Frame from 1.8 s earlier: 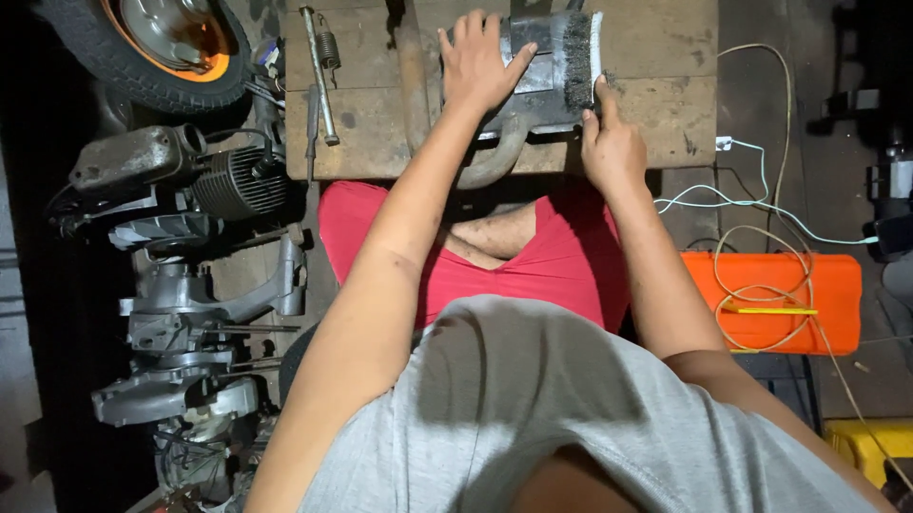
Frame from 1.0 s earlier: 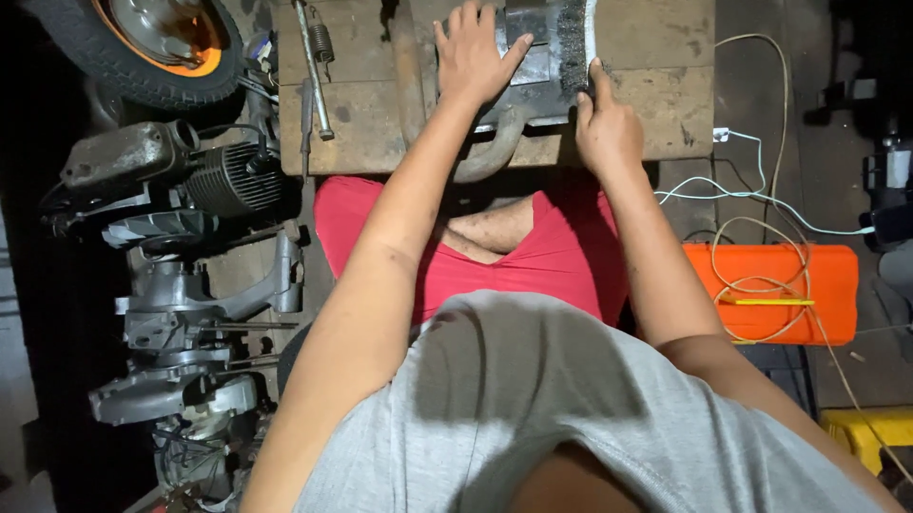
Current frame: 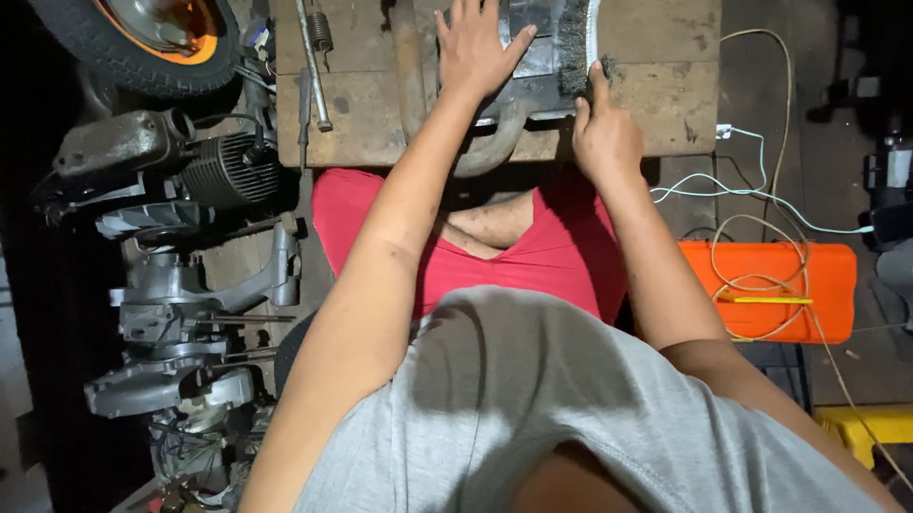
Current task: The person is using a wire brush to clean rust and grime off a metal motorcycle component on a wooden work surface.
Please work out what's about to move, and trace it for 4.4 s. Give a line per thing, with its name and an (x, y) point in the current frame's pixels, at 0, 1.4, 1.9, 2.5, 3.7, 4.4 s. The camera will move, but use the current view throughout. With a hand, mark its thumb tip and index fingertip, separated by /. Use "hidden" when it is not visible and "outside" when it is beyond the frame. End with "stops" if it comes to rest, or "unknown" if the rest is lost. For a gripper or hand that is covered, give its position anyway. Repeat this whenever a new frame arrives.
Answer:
wire brush with white handle: (585, 50) (581, 50) (580, 50) (580, 49) (553, 65) (567, 60)
left hand: (533, 29)/outside (533, 28)/outside (531, 29)/outside (531, 27)/outside (509, 118)/(488, 67) (518, 136)/(494, 60)
right hand: (584, 103)/(599, 66) (582, 105)/(597, 66) (582, 104)/(597, 65) (581, 103)/(597, 63) (580, 105)/(577, 67) (590, 96)/(593, 56)

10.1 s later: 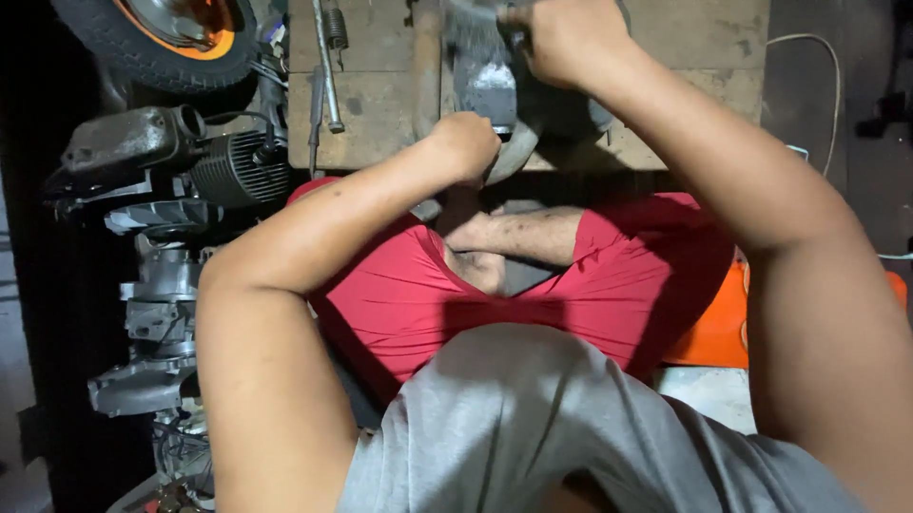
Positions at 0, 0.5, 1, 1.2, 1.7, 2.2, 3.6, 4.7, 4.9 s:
wire brush with white handle: (482, 17) (457, 39) (487, 30) (502, 26) (618, 39) (599, 53) (620, 47) (634, 36) (647, 53)
left hand: (472, 171)/(469, 156) (471, 182)/(468, 158) (471, 175)/(470, 159) (473, 172)/(471, 156) (471, 177)/(469, 157) (504, 112)/(477, 82) (499, 102)/(494, 57) stops
right hand: (532, 37)/(521, 15) (503, 21)/(512, 18) unknown

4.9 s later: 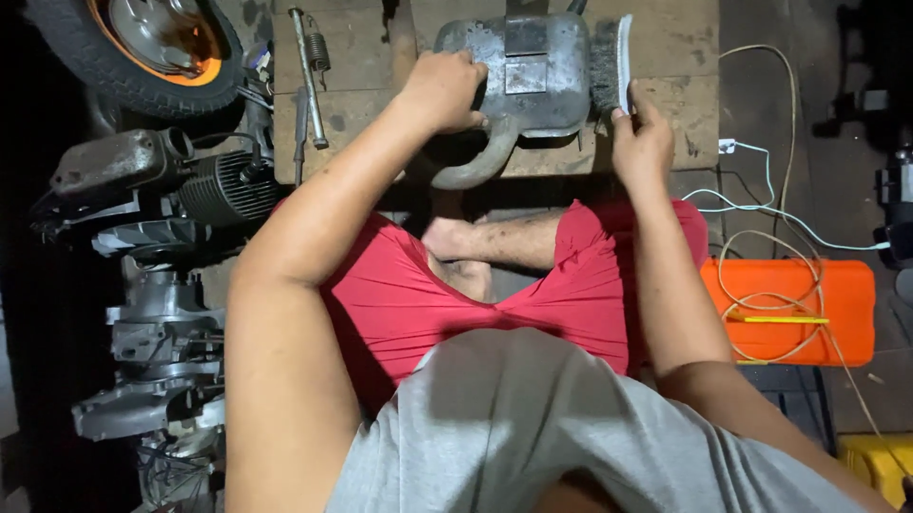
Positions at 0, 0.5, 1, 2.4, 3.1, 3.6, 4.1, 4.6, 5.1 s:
left hand: (476, 118)/(469, 75) (476, 117)/(469, 73) (479, 119)/(470, 72) (476, 115)/(472, 69) (478, 118)/(475, 71) (478, 134)/(476, 77) (528, 115)/(485, 91) (514, 102)/(509, 62) (515, 81)/(507, 55)

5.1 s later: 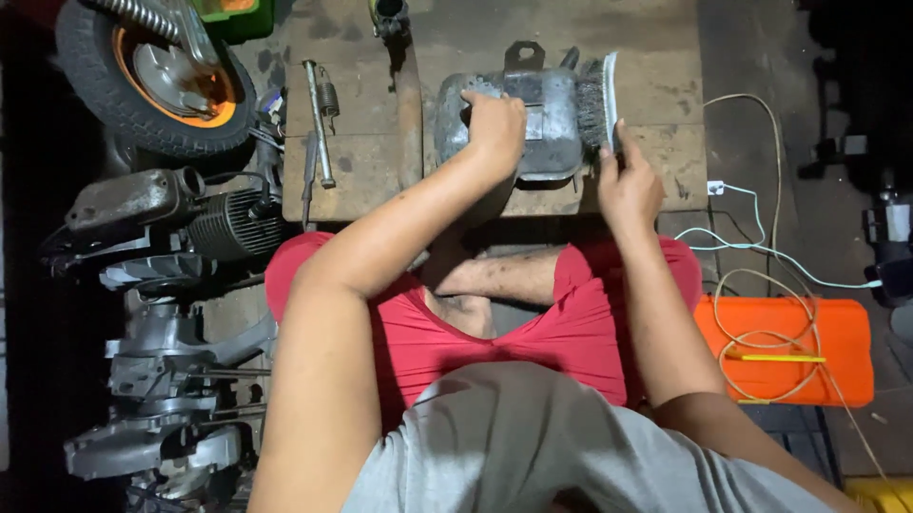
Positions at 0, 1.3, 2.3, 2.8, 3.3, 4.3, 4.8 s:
wire brush with white handle: (602, 111) (598, 111) (607, 117) (608, 115) (609, 118) (605, 102) (606, 84)
right hand: (607, 156)/(620, 126) (605, 159)/(617, 132) (611, 159)/(624, 133) (611, 157)/(625, 131) (614, 160)/(625, 135) (616, 145)/(625, 118) (622, 127)/(628, 102)

